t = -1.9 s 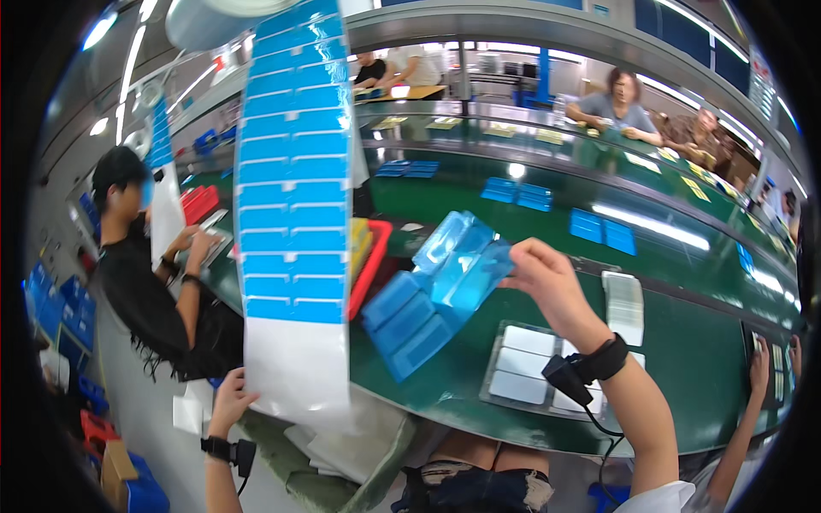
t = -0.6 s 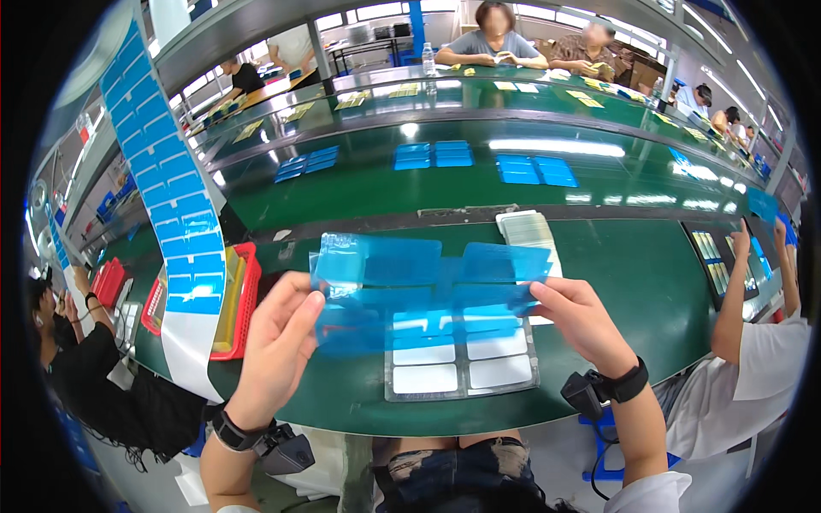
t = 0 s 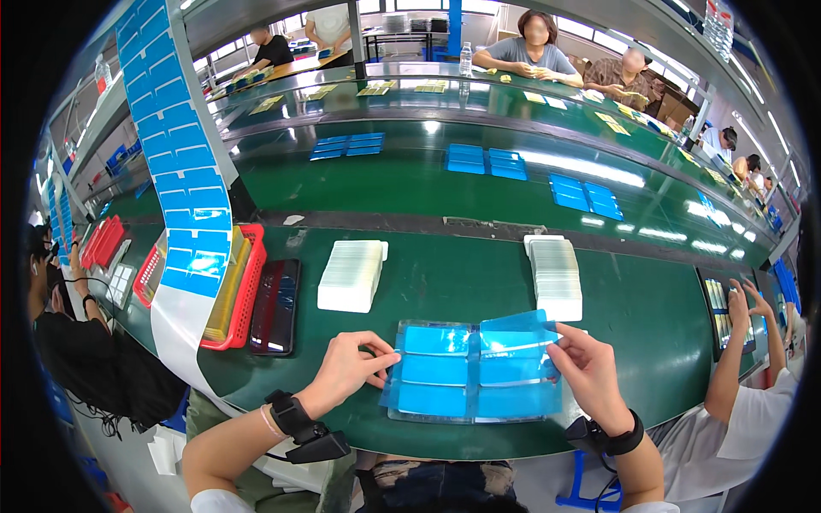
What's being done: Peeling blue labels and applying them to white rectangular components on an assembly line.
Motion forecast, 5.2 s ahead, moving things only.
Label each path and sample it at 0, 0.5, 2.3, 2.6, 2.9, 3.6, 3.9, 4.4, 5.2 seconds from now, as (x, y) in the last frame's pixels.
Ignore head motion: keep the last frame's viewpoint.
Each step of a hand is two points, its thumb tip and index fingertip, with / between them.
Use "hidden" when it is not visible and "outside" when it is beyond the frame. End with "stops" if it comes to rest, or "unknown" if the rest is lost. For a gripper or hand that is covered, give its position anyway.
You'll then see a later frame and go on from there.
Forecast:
blue label sheet: (475, 369) (470, 372) (475, 371) (475, 376) (472, 375) (474, 380) (474, 380) (474, 380) (462, 279)
white rectangular component: (436, 340) (436, 340) (436, 340) (436, 340) (436, 340) (436, 340) (436, 340) (436, 340) (417, 244)
white rectangular component: (434, 369) (434, 369) (434, 369) (434, 369) (434, 369) (434, 369) (434, 369) (434, 369) (408, 289)
white rectangular component: (431, 400) (431, 400) (431, 400) (431, 400) (431, 400) (431, 400) (431, 400) (431, 400) (401, 328)
white rectangular component: (512, 340) (512, 340) (512, 340) (512, 340) (512, 340) (512, 340) (512, 340) (512, 340) (518, 242)
white rectangular component: (513, 371) (513, 371) (513, 371) (513, 371) (513, 371) (513, 371) (513, 371) (513, 371) (515, 283)
white rectangular component: (511, 401) (511, 401) (511, 401) (511, 401) (511, 401) (511, 401) (511, 401) (511, 401) (510, 322)
left hand: (397, 356)/(393, 356) (397, 359)/(397, 346) (387, 410)/(388, 403) (395, 422)/(390, 413) (388, 430)/(404, 420) (423, 412)/(442, 395) (407, 389)/(424, 375) (390, 369)/(400, 341) (325, 366)/(329, 344)
right hand: (548, 350)/(546, 325) (546, 351)/(543, 327) (555, 356)/(570, 301) (551, 370)/(566, 321) (548, 404)/(548, 388) (503, 408)/(514, 390) (514, 382)/(532, 372) (513, 364)/(514, 336) (529, 218)/(519, 207)

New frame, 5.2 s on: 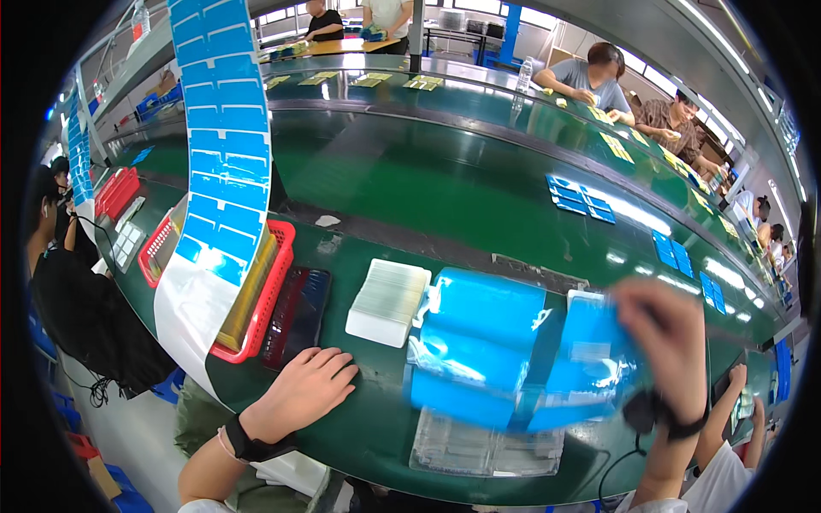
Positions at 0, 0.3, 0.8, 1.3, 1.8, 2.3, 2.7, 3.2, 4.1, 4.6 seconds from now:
blue label sheet: (529, 353) (589, 230) stops
white rectangular component: hidden (382, 330) (370, 357) (465, 396) stops
white rectangular component: (589, 402) (589, 402) (583, 409) (530, 405) (530, 399) (528, 407) (537, 400) stops
white rectangular component: hidden hidden hidden hidden hidden (540, 407) (538, 406) (533, 425) stops
left hand: (345, 390)/(352, 368) (362, 357)/(377, 333) (358, 373)/(372, 355) (449, 422)/(469, 401) (446, 434)/(471, 404) (450, 430)/(471, 404) (452, 420)/(470, 399) (385, 354)/(399, 333) (359, 356)/(374, 340) (374, 365)/(385, 343)
right hand: (606, 302)/(598, 286) (605, 236)/(611, 217) (584, 424)/(582, 404) (531, 426)/(526, 401) (531, 426)/(528, 401) (530, 429)/(525, 410) (544, 422)/(538, 405) (540, 448)/(531, 426) (525, 442)/(536, 413) (530, 439)/(539, 411)

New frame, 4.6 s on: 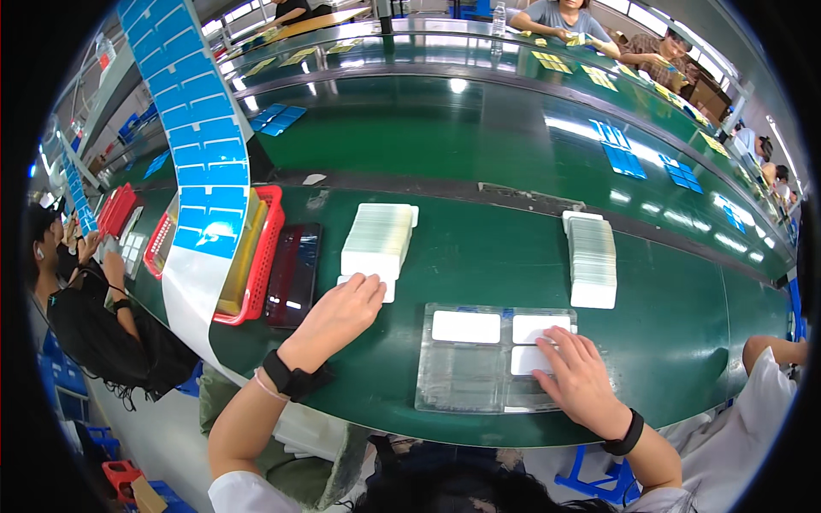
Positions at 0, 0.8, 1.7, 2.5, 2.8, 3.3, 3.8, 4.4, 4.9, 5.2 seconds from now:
blue label sheet: hidden hidden hidden hidden hidden hidden (211, 220) (184, 274) (160, 302) (189, 301)
long backing strip with blue labels: (208, 147) (208, 147) (208, 147) (208, 147) (208, 147) (208, 147) (208, 147) (164, 199) (135, 223) (158, 219)
white rectangular component: (367, 289) (448, 360) (462, 359) stops
white rectangular component: hidden (592, 297) (536, 391) stops
white rectangular component: hidden hidden (353, 292) (459, 389) stops
left hand: (372, 311)/(379, 287) (444, 390)/(463, 364) (343, 316)/(356, 295) (459, 441)/(463, 397) (463, 445)/(464, 386) (450, 395)/(451, 337) (189, 296)/(152, 284) (216, 392)/(197, 360) (167, 406)/(174, 377) (195, 438)/(184, 393)
right hand: (539, 374)/(544, 342) (593, 324)/(591, 300) (521, 430)/(528, 402) (506, 441)/(525, 400) (505, 446)/(533, 395) (527, 399)/(547, 360) (559, 373)/(555, 345) (261, 333)/(297, 276) (235, 327)/(267, 288) (245, 344)/(242, 325)

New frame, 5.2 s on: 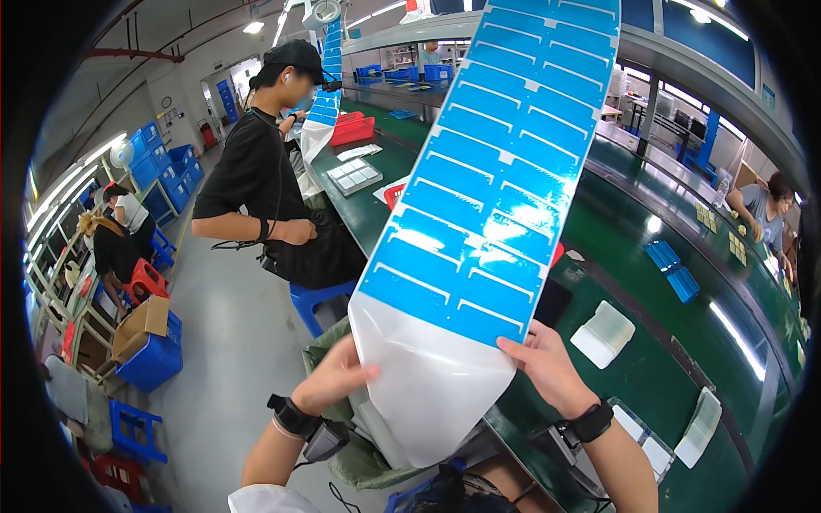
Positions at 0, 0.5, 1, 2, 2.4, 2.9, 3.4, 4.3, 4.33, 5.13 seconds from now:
blue label sheet: (462, 272) (485, 274) (520, 275) (701, 441) (656, 443) (625, 456) (629, 457) (636, 456) (636, 456) (628, 458)
long backing strip with blue labels: (494, 199) (501, 186) (489, 186) (534, 159) stops
left hand: (379, 370)/(389, 328) (432, 340)/(436, 307) (386, 316)/(387, 294) (705, 422)/(712, 411) (621, 393)/(622, 393) (588, 411)/(585, 412) (589, 417)/(589, 414) (562, 456)/(563, 450) (562, 456)/(562, 450) (543, 477)/(579, 425)
right hand: (500, 340)/(496, 324) (446, 343)/(475, 305) (585, 286)/(578, 288) (694, 484)/(736, 462) (689, 467)/(675, 461) (668, 470)/(670, 458) (671, 472)/(678, 457) (672, 473)/(697, 448) (672, 473)/(698, 448) (654, 487)/(678, 467)

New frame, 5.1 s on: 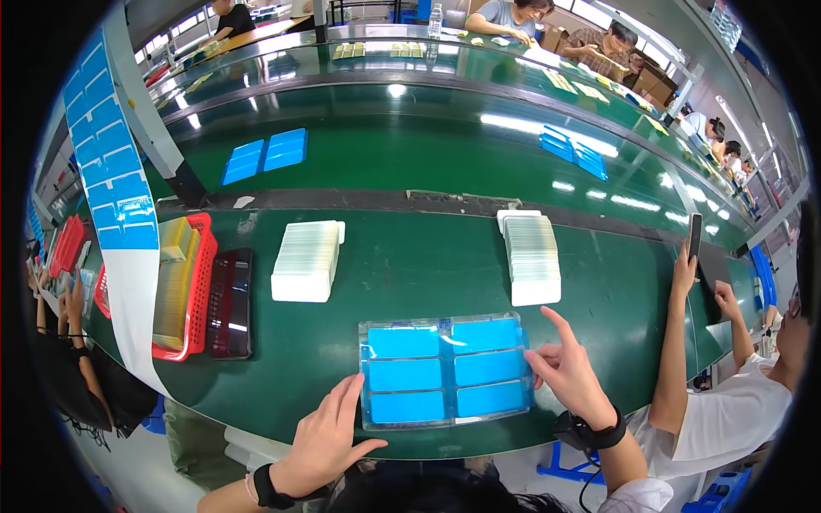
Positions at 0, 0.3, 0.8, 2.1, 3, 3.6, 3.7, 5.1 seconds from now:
blue label sheet: (448, 372) (448, 400) (448, 400) (448, 400) (448, 400) (457, 408) (469, 397) (525, 175)
white rectangular component: (403, 341) (403, 341) (403, 341) (403, 341) (403, 341) (409, 395) (408, 381) hidden
white rectangular component: (485, 335) (485, 335) (485, 335) (485, 335) (485, 335) (501, 397) (518, 379) hidden
white rectangular component: (404, 374) (404, 374) (404, 374) (404, 374) (404, 374) (403, 422) (408, 416) hidden
left hand: (382, 441)/(357, 377) (373, 439)/(347, 373) (366, 456)/(368, 417) (376, 437)/(386, 418) (370, 393)/(374, 363) (286, 363)/(282, 334) (280, 367)/(274, 335) (297, 335)/(303, 318)
right hand: (529, 358)/(544, 313) (528, 384)/(541, 340) (534, 432)/(542, 403) (501, 432)/(513, 409) (484, 387)/(487, 355) (516, 370)/(502, 355) (522, 358)/(518, 349) (543, 332)/(533, 316)

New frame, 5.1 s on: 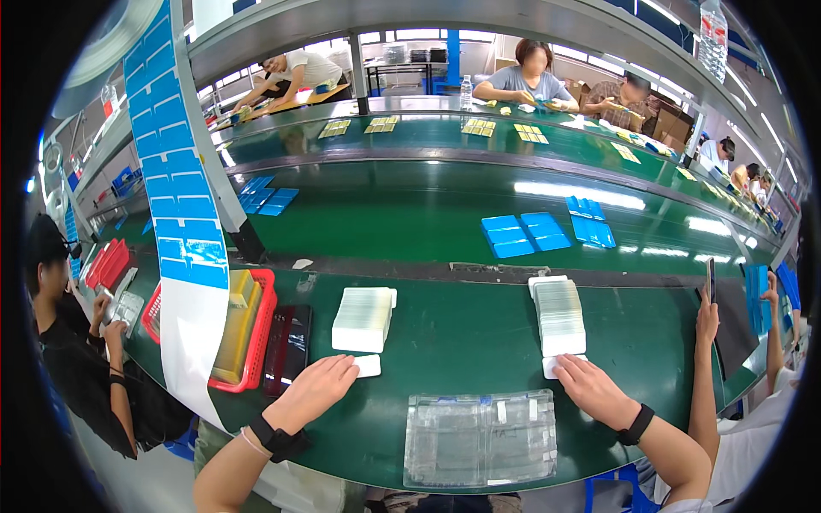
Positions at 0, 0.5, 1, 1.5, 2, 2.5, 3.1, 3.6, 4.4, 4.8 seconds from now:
white rectangular component: (357, 367) (353, 371) (350, 463) (434, 478) (452, 485) (445, 469) stops
white rectangular component: (357, 364) (353, 368) (349, 460) (433, 465) (445, 469) (422, 446) (443, 443) stops
white rectangular component: (564, 368) (569, 371) (554, 420) (531, 474) (522, 486) (518, 470) stops
white rectangular component: (564, 366) (569, 370) (553, 416) (528, 469) (521, 468) (529, 449) (517, 438) stops
white rectangular component: (564, 364) (569, 369) (553, 413) (529, 464) (521, 463) (526, 443) (549, 449) (518, 413) stops
white rectangular component: hidden hidden hidden hidden hidden hidden hidden hidden (383, 392) (445, 415)
left hand: (347, 383)/(354, 368) (339, 382)/(348, 371) (343, 484)/(347, 464) (430, 496)/(436, 476) (446, 501)/(457, 479) (420, 474)/(431, 451) (449, 493)/(450, 453) (340, 379)/(341, 350) (374, 413)/(388, 389) (454, 460)/(454, 424)
right hand: (570, 383)/(560, 368) (571, 383)/(562, 369) (595, 471)/(587, 458) (525, 489)/(516, 468) (513, 501)/(509, 471) (533, 464)/(523, 446) (547, 471)/(537, 454) (500, 442)/(506, 418) (501, 503)/(513, 464) outside/(509, 473)

